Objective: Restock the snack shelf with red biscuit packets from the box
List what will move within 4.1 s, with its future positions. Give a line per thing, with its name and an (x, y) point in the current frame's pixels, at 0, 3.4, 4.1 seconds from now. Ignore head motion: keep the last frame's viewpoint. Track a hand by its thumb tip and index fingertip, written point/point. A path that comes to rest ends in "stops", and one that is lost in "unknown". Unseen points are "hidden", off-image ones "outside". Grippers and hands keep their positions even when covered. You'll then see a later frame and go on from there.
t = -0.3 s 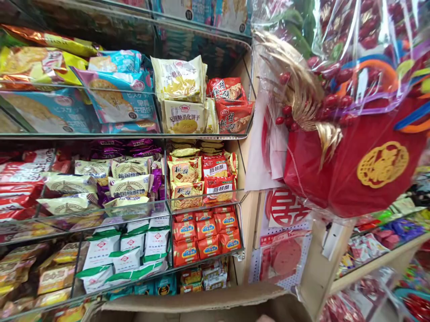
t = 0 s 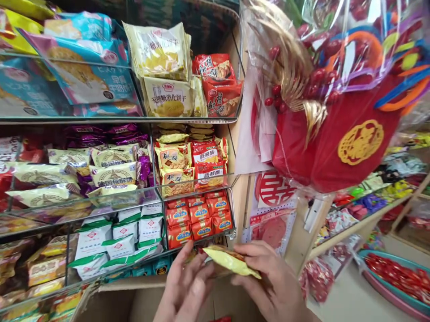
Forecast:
yellow biscuit packet: (232, 262) (174, 143) hidden
left hand: (193, 269)/(190, 240) outside outside
right hand: (237, 284)/(239, 270) (187, 152)/(182, 142) outside

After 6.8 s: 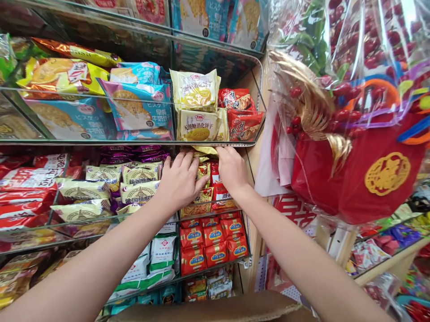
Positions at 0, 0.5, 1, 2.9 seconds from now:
yellow biscuit packet: (207, 151) (201, 150) stops
left hand: (209, 177)/(201, 158) (208, 176)/(202, 157) (205, 175)/(200, 155) (211, 174)/(196, 150)
right hand: (221, 154)/(214, 151) (214, 147)/(210, 152) (208, 174)/(205, 156) (213, 164)/(198, 152)

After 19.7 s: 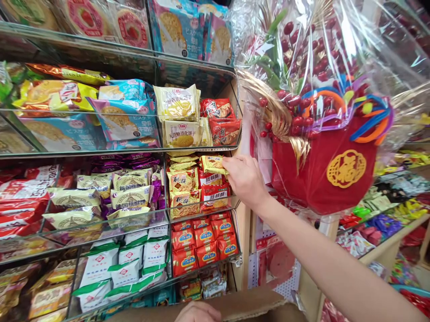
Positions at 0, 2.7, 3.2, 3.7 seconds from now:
right hand: (229, 172)/(221, 165) (254, 304)/(236, 299) outside (236, 304)/(234, 303)

